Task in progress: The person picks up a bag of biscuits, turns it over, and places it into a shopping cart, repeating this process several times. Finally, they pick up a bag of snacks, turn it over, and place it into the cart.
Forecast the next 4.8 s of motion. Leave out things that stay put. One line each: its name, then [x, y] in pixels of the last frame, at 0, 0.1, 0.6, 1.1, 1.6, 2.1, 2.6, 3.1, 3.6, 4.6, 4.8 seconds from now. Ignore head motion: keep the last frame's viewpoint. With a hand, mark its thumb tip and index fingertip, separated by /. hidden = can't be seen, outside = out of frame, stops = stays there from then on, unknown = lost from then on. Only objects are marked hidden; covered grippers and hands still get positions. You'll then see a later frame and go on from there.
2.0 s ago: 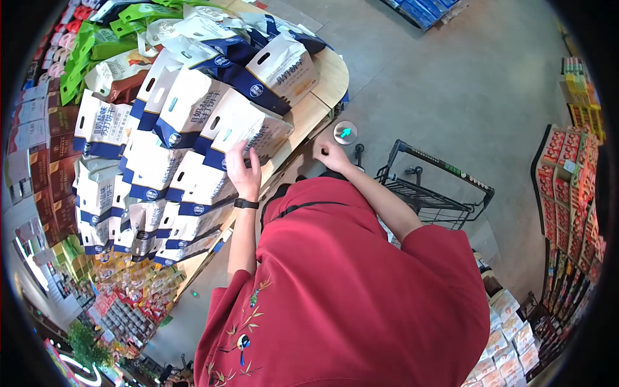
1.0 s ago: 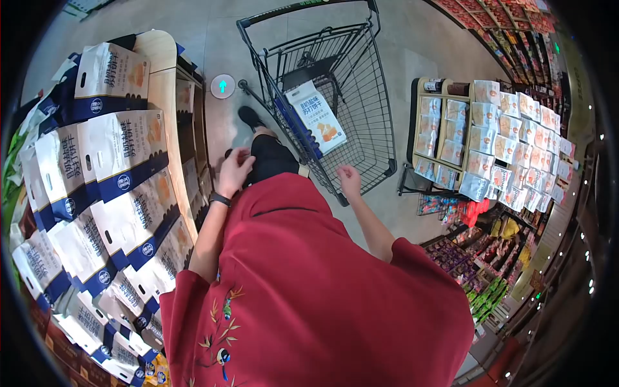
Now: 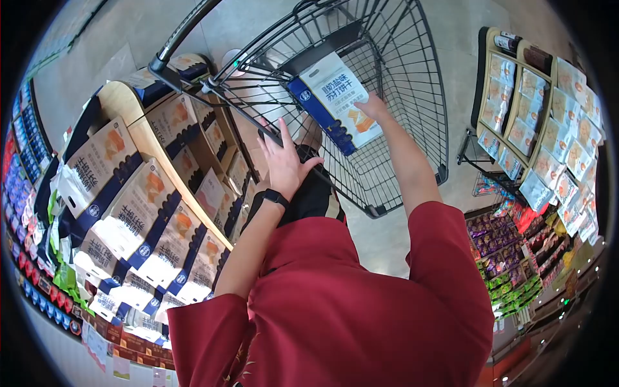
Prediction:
white and navy biscuit bag: [336, 103] [337, 99] [348, 84] [359, 87] [385, 113] [444, 128] [134, 191] [101, 191] [89, 174] [102, 166] [105, 162]
black wire shopping cart: [339, 102] [339, 96] [363, 69] [387, 71] [402, 76] [371, 53] stops
left hand: [321, 159]/[278, 117] [326, 153]/[282, 111] [341, 119]/[311, 72] [354, 114]/[330, 68] [360, 131]/[339, 79] [300, 184]/[260, 112] [144, 234]/[129, 216] [112, 223]/[107, 219] [91, 226]/[86, 228] [77, 205]/[66, 214] [77, 204]/[67, 211]
right hand: [355, 104]/[368, 97] [355, 102]/[368, 95] [365, 92]/[368, 85] [375, 90]/[377, 80] [396, 125]/[409, 114] [467, 151]/[477, 114] [149, 181]/[135, 147] [103, 183]/[96, 169] [97, 153]/[92, 150] [110, 139]/[99, 129] [114, 133]/[105, 126]

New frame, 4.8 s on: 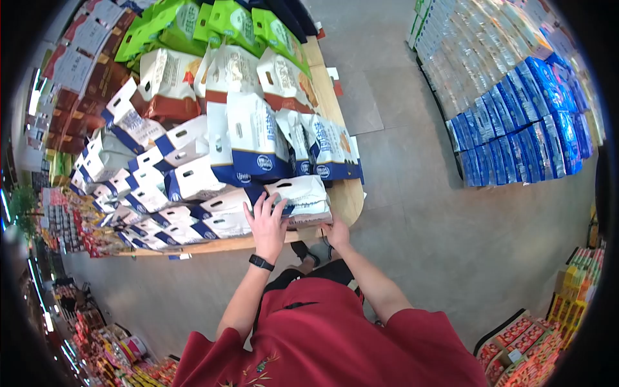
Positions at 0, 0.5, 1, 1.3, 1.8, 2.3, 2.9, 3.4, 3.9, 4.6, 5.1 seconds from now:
white and navy biscuit bag: [323, 342] [323, 342] [323, 342] [323, 342] [323, 342] [323, 342] [296, 344] [297, 339] [296, 343] outside outside
black wire shopping cart: [345, 368] [345, 368] [345, 368] [345, 368] [322, 368] [309, 363] [295, 355] [296, 353] [297, 352] [308, 355] [324, 356]
left hand: [288, 221]/[285, 201] [288, 226]/[283, 207] [282, 290]/[288, 283] [272, 327]/[283, 325] [267, 349]/[278, 339] [290, 356]/[292, 347] [277, 357]/[279, 354] [279, 356]/[283, 351] [279, 357]/[283, 351] [275, 363]/[279, 348] outside
right hand: [323, 224]/[332, 208] [349, 252]/[357, 243] [303, 332]/[308, 331] [278, 363]/[285, 367] [268, 365]/[271, 364] [255, 365]/[257, 364] [294, 351]/[296, 354] [298, 347]/[299, 346] [293, 350]/[299, 348] outside outside

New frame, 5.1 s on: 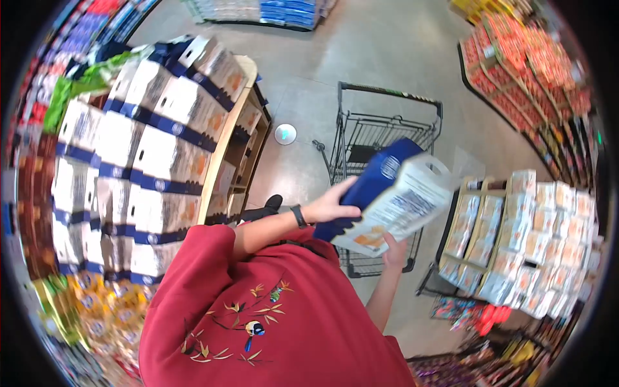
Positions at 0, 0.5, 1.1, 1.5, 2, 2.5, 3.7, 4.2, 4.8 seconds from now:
white and navy biscuit bag: [387, 198] [267, 189] [219, 210] [205, 176] [199, 172] [195, 176] [193, 155] stops
black wire shopping cart: [382, 164] [382, 164] [382, 164] [382, 164] [382, 164] [382, 164] [363, 99] [370, 174] [371, 267]
left hand: [362, 212]/[366, 186] [236, 224]/[221, 203] [190, 243]/[181, 233] [174, 210]/[166, 205] [183, 193]/[176, 195] [185, 186]/[183, 196] [252, 262]/[256, 267] [352, 289]/[358, 287] [330, 300]/[332, 294]
right hand: [383, 235]/[394, 219] [275, 205]/[273, 182] [218, 218]/[211, 200] [198, 178]/[191, 165] [191, 157]/[190, 152] [195, 161]/[198, 154] [330, 132]/[330, 123] [264, 192]/[263, 188] [220, 237]/[222, 232]

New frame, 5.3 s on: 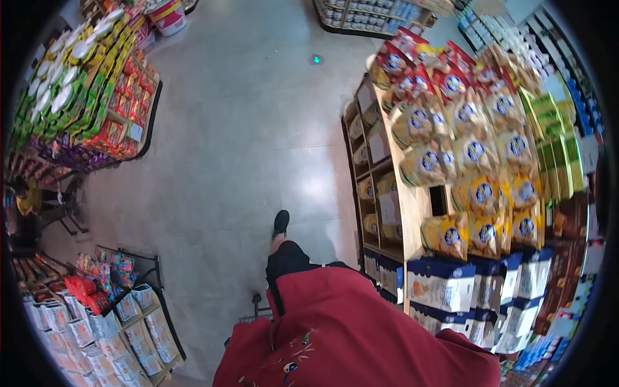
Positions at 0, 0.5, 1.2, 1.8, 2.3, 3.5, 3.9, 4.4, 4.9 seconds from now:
black wire shopping cart: [253, 315] [276, 313] [307, 307] [324, 258] [325, 232] [338, 269] [336, 285] [332, 285] [326, 292]
pale yellow snack bag with blue logo: [425, 164] [425, 164] [425, 164] [425, 164] [425, 164] [425, 164] [425, 164] [424, 170] [427, 182]
left hand: [248, 307]/[251, 311] [198, 227]/[201, 233] [207, 67]/[201, 74] [250, 42]/[245, 46] [303, 52]/[299, 55] [362, 89]/[359, 92] [405, 122]/[405, 127] [440, 152]/[451, 156] [445, 171]/[445, 170]
right hand: [403, 299]/[403, 301] [390, 290]/[389, 294] [302, 244]/[298, 247] [315, 174]/[325, 189] [293, 143]/[289, 151] [318, 180]/[315, 186] [315, 197]/[312, 206] [310, 192]/[315, 209] [304, 195]/[308, 211]

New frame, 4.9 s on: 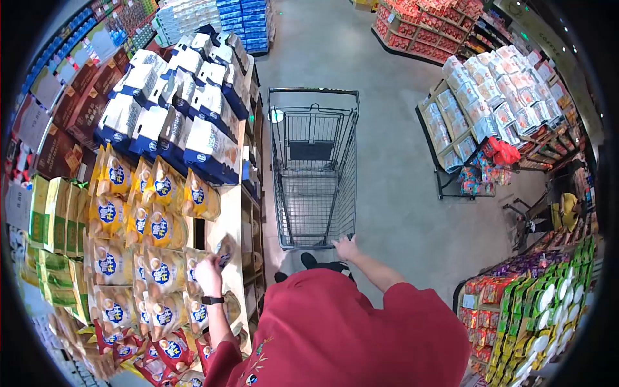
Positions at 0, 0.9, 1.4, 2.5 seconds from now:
pale yellow snack bag with blue logo: [222, 254] [314, 214] [317, 212] [311, 194]
left hand: [218, 259]/[216, 261] [323, 237]/[320, 232] [294, 238]/[295, 235] [258, 292]/[255, 291]
right hand: [337, 252]/[333, 239] [337, 227]/[334, 223] [333, 220]/[331, 217] [319, 204]/[322, 207]

